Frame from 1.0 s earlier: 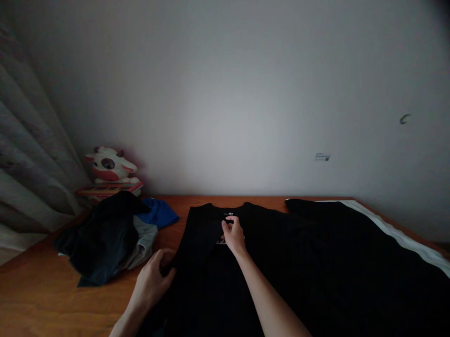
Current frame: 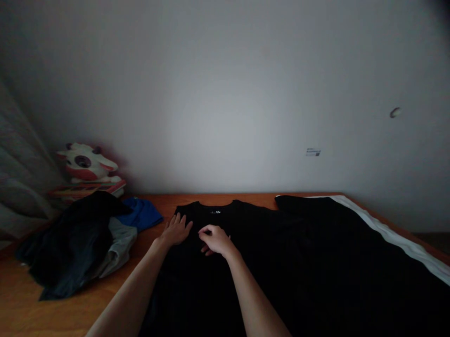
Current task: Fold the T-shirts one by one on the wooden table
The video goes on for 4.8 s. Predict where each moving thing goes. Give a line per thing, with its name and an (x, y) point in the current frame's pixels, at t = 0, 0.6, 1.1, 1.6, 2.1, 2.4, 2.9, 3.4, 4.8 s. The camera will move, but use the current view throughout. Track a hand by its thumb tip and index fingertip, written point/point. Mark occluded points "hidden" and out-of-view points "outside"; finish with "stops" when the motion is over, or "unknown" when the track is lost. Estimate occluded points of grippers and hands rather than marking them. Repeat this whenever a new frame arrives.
black T-shirt with chest print: (214, 276) (212, 276) (212, 277) (211, 277) (220, 281) (222, 276) (220, 275) (224, 276) (224, 282)
right hand: (202, 234)/(197, 234) (209, 230)/(214, 225) (213, 229)/(213, 226) (212, 231)/(210, 229) (239, 228)/(241, 224) (286, 226)/(297, 226) (292, 239)/(295, 235) (270, 253)/(256, 238) (261, 269)/(258, 262)

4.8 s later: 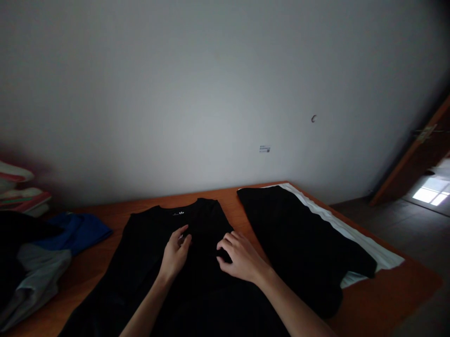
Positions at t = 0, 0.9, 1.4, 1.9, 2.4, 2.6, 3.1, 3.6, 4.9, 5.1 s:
black T-shirt with chest print: (188, 283) (192, 275) (192, 276) (186, 286) (181, 289) (182, 289) (182, 288) (181, 288) (186, 284) (186, 285)
left hand: (190, 233)/(188, 226) (227, 225)/(228, 218) (220, 222)/(220, 213) (144, 253)/(158, 244) (158, 265)/(166, 246) (160, 269)/(167, 248) (161, 269)/(167, 248) (162, 270)/(165, 245) stops
right hand: (220, 259)/(218, 253) (231, 243)/(227, 239) (219, 259)/(224, 241) (220, 252)/(224, 242) (206, 238)/(200, 235) (189, 233)/(184, 230) (184, 233)/(183, 236) (187, 228)/(183, 226) (206, 209)/(206, 205) (182, 230)/(184, 220)

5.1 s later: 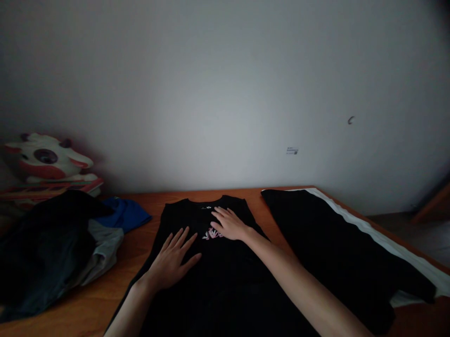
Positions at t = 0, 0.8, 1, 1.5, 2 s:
left hand: (198, 257)/(198, 234) (199, 252)/(194, 231) (193, 251)/(196, 234) (190, 240)/(189, 231) (186, 259)/(186, 241)
right hand: (213, 223)/(213, 213) (216, 244)/(218, 226) unknown

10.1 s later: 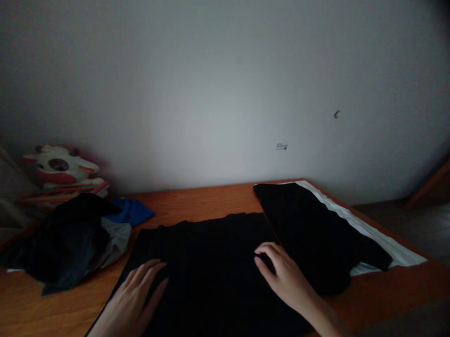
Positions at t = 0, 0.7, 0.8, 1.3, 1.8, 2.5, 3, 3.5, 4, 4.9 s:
black T-shirt with chest print: (205, 276) (205, 276) (205, 276) (205, 276) (205, 276) (205, 276) (205, 276) (205, 276) (205, 276) (214, 253)
left hand: (163, 286)/(165, 266) (170, 238)/(168, 230) (167, 235)/(163, 227) (168, 231)/(164, 224) (182, 230)/(188, 225) (190, 231)/(192, 226) (191, 231)/(192, 226) (190, 233)/(192, 227) (190, 232)/(191, 227) (165, 226)/(161, 229)
right hand: (257, 257)/(254, 254) (236, 227)/(242, 217) (237, 226)/(242, 218) (234, 224)/(239, 217) (229, 223)/(228, 216) (222, 227)/(221, 219) (222, 228)/(220, 220) (222, 228)/(220, 220) (223, 230)/(222, 222) (245, 220)/(245, 213)

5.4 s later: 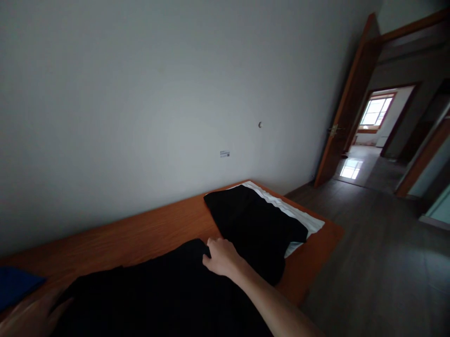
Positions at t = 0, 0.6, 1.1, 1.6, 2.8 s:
black T-shirt with chest print: (158, 300) (238, 224) (259, 236) stops
right hand: (206, 256)/(208, 250) (287, 214)/(290, 216) (232, 248)/(230, 245) (184, 246)/(182, 240) (177, 261)/(180, 261)

